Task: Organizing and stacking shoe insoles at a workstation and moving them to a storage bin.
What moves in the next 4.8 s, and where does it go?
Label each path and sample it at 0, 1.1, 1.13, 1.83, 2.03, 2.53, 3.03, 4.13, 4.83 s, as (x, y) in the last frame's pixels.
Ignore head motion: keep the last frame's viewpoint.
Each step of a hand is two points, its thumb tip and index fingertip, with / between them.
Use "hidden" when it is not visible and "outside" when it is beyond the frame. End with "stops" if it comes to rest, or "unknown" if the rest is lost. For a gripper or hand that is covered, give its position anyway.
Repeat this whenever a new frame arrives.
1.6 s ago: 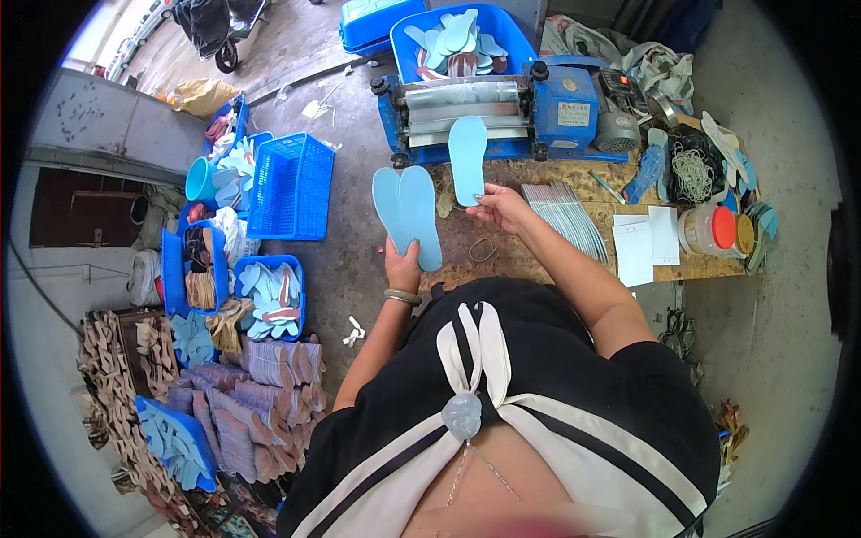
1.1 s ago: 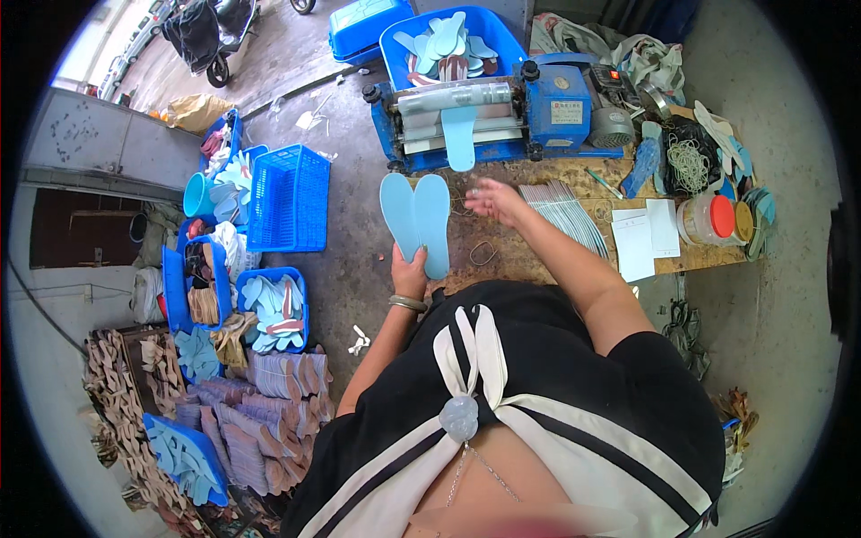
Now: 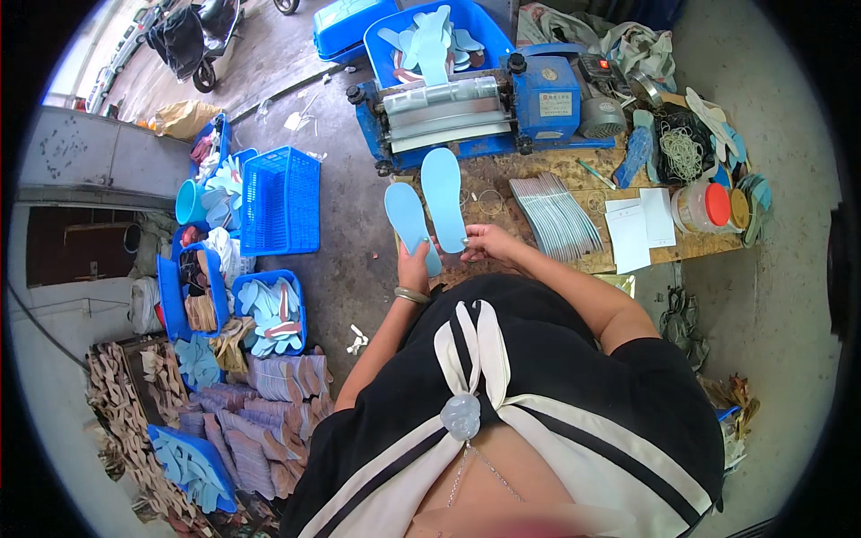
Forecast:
large stack of blue insoles: (554, 215) (554, 215) (554, 215) (554, 215) (554, 215) (554, 215) (554, 215) (554, 215) (526, 216)
light blue insole: (443, 199) (447, 138) (447, 138) (441, 74) (441, 74) hidden hidden hidden hidden
light blue insole: (410, 226) (417, 228) (417, 228) (426, 220) (429, 219) (442, 181) (439, 171) (421, 89) hidden
left hand: (426, 242)/(421, 233) (431, 244)/(428, 236) (431, 244)/(428, 236) (437, 238)/(436, 228) (438, 237)/(438, 229) (435, 245)/(433, 237) (435, 244)/(436, 237) (504, 241)/(499, 229) (490, 220)/(505, 219)
right hand: (464, 241)/(456, 238) (464, 172)/(458, 167) (465, 169)/(460, 163) (460, 246)/(453, 245) (456, 252)/(446, 247) (462, 216)/(453, 212) (457, 204)/(449, 199) (579, 215)/(589, 204) (539, 234)/(547, 199)

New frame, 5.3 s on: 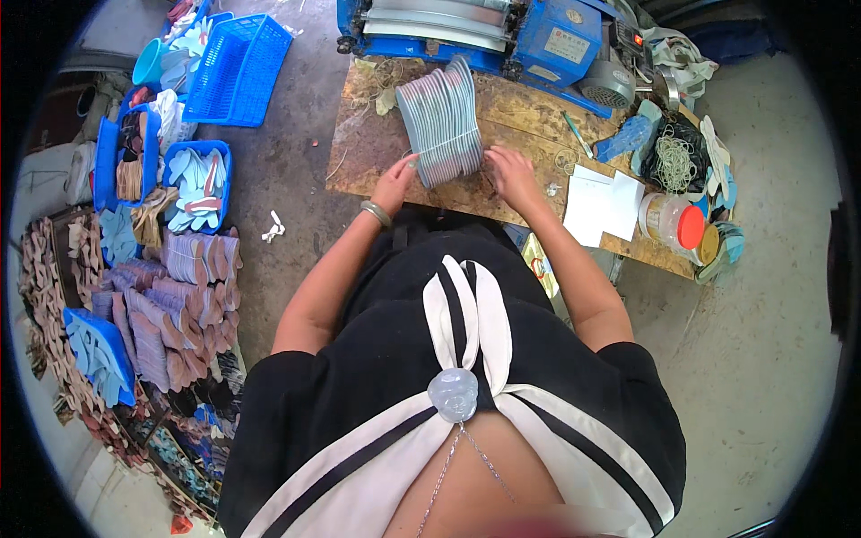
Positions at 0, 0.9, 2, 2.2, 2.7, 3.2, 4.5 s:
large stack of blue insoles: (440, 122) (451, 119) (469, 105) stops
small stack of blue insoles: hidden hidden (403, 112) (366, 120) (320, 147) (365, 91) (308, 145)
light blue insole: hidden hidden hidden (408, 99) (429, 34) outside hidden
thin rubber band: (447, 141) (484, 165) hidden hidden hidden hidden hidden
left hand: (415, 170)/(419, 161) (441, 125)/(404, 137) (420, 126)/(407, 107) (385, 129)/(374, 115) (336, 154)/(316, 140) (379, 99)/(344, 79) (317, 141)/(315, 139)
right hand: (496, 173)/(488, 155) (476, 184)/(481, 184) (431, 168)/(424, 132) (418, 154)/(404, 134) (429, 60)/(426, 53) (388, 137)/(382, 113) (425, 87)/(419, 74)

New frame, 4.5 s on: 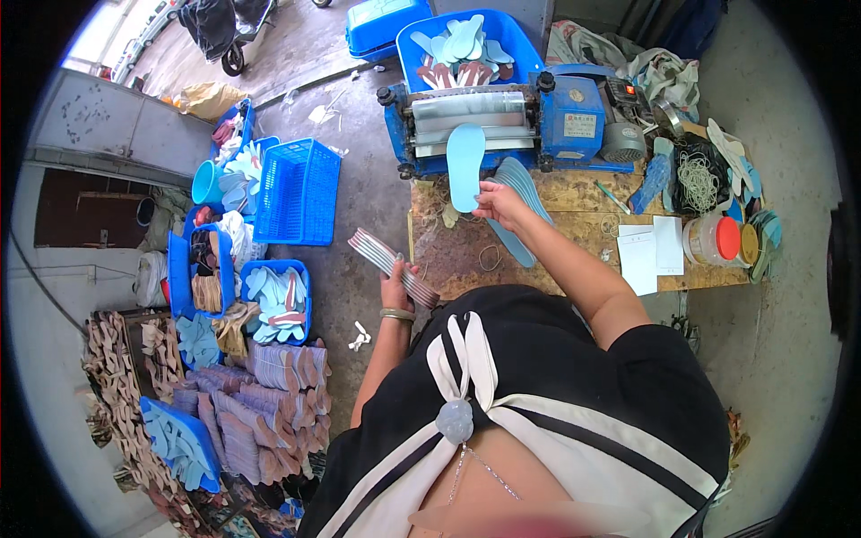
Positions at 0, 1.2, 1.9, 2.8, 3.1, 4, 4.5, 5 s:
small stack of blue insoles: (391, 265) (411, 238) (396, 267) (402, 258) (407, 254) (399, 261) stops
light blue insole: (465, 165) (457, 91) hidden hidden hidden hidden hidden hidden
light blue insole: hidden (446, 225) (461, 179) (457, 107) (457, 107) hidden hidden hidden
light blue insole: hidden hidden hidden (423, 249) (430, 230) (461, 170) (460, 147) (456, 107)
left hand: (399, 261)/(396, 259) (424, 237)/(414, 228) (400, 260)/(399, 259) (413, 255)/(407, 248) (419, 252)/(413, 246) (410, 257)/(408, 253) (407, 259)/(405, 256) (412, 255)/(409, 250)
right hand: (477, 198)/(469, 187) (464, 254)/(449, 241) (478, 208)/(467, 197) (457, 271)/(448, 267) (461, 269)/(449, 265) (469, 206)/(461, 199) (466, 179)/(462, 171) (452, 279)/(440, 273)

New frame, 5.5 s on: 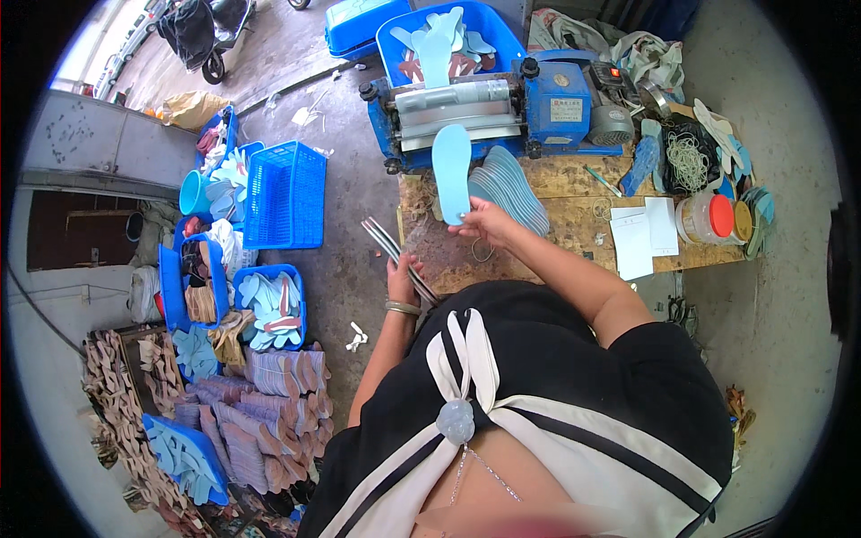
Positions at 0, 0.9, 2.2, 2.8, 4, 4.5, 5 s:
light blue insole: (452, 174) (452, 159) (446, 112) (446, 112) hidden hidden hidden
light blue insole: hidden (413, 257) (413, 251) (439, 198) (454, 154) (449, 128) (449, 128)
light blue insole: hidden hidden hidden hidden (416, 252) (417, 251) (425, 233)
left hand: (402, 251)/(404, 253) (398, 253)/(402, 252) (403, 249)/(402, 247) (411, 241)/(410, 242) (405, 247)/(407, 246) (408, 247)/(405, 245) (415, 239)/(410, 233)
right hand: (461, 219)/(452, 205) (458, 196)/(450, 186) (447, 235)/(442, 225) (461, 236)/(452, 230) (460, 185)/(454, 179) (458, 192)/(459, 181) (453, 264)/(440, 258)

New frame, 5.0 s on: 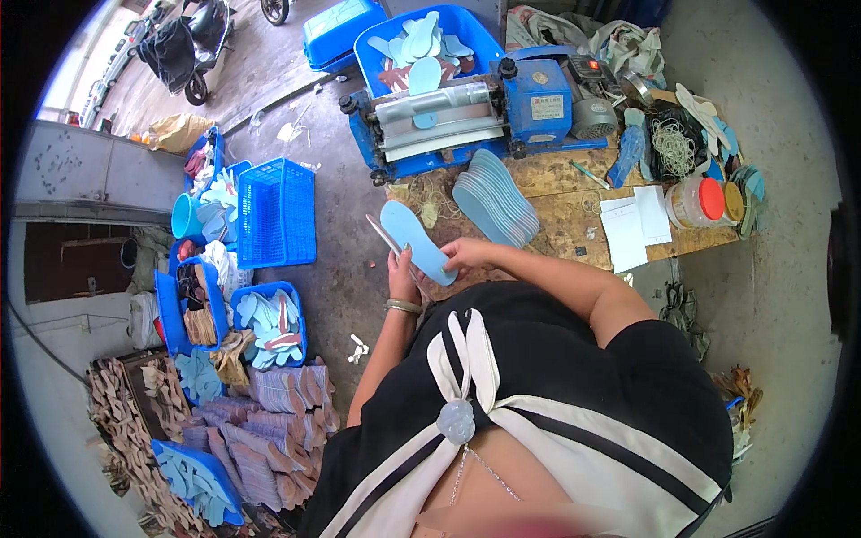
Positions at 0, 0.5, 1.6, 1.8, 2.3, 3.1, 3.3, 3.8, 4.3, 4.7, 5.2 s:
large stack of blue insoles: (495, 199) (495, 199) (495, 199) (495, 199) (495, 199) (495, 199) (495, 199) (495, 199) (495, 199) (494, 207) (477, 219)
light blue insole: (416, 242) (433, 204) (437, 149) (434, 141) (434, 141) hidden hidden hidden hidden hidden hidden
light blue insole: (389, 242) (392, 255) (385, 262) (383, 263) (390, 259) (427, 224) (415, 223) (432, 222) (449, 181) (419, 101) (419, 101)
left hand: (406, 249)/(401, 243) (399, 252)/(402, 250) (396, 257)/(399, 259) (395, 258)/(398, 259) (400, 252)/(396, 253) (426, 240)/(415, 233) (433, 242)/(428, 231) (448, 256)/(446, 246) (455, 280)/(453, 271) (460, 283)/(455, 276) (470, 223)/(466, 227)
right hand: (446, 271)/(433, 265) (456, 230)/(447, 220) (446, 185)/(440, 168) (449, 182)/(450, 169) (445, 275)/(439, 272) (458, 274)/(446, 268) (460, 265)/(449, 259) (464, 256)/(457, 247) (464, 192)/(455, 186) (502, 182)/(505, 168) (499, 216)/(497, 197)

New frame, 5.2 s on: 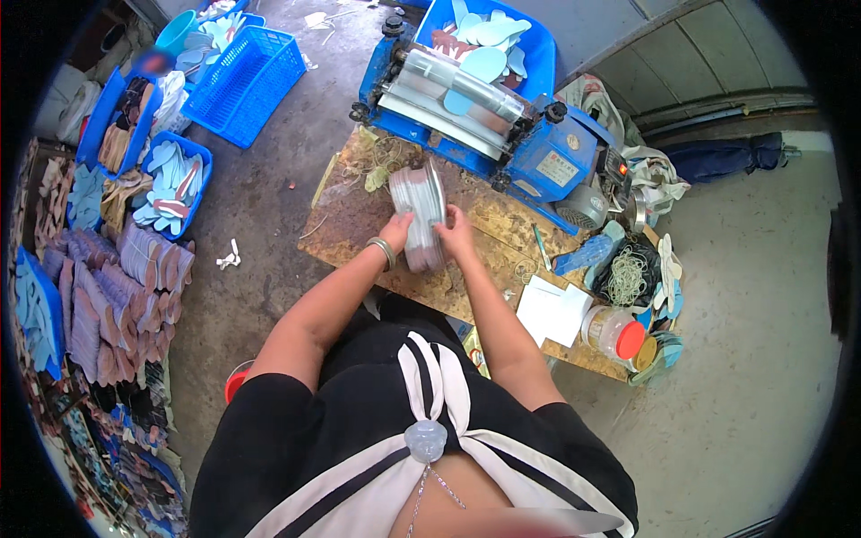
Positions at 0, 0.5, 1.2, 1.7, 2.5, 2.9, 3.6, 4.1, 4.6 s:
large stack of blue insoles: (420, 214) (425, 212) (334, 210) (306, 199) (346, 186) (337, 188) (306, 192) (331, 179) (353, 180)
light blue insole: hidden hidden (430, 172) (432, 131) (456, 71) (456, 71) hidden hidden hidden
left hand: (409, 212)/(402, 213) (395, 196)/(394, 185) (310, 199)/(342, 189) (286, 193)/(332, 181) (324, 174)/(365, 179) (312, 180)/(353, 183) (287, 199)/(326, 195) (313, 182)/(356, 181) (339, 173)/(374, 180)
right hand: (438, 224)/(449, 207) (430, 239)/(437, 210) (438, 204)/(437, 188) (429, 157)/(430, 143) (398, 226)/(390, 207) (527, 133)/(545, 130) (552, 113)/(568, 111) (548, 113)/(564, 112) (409, 217)/(402, 204)

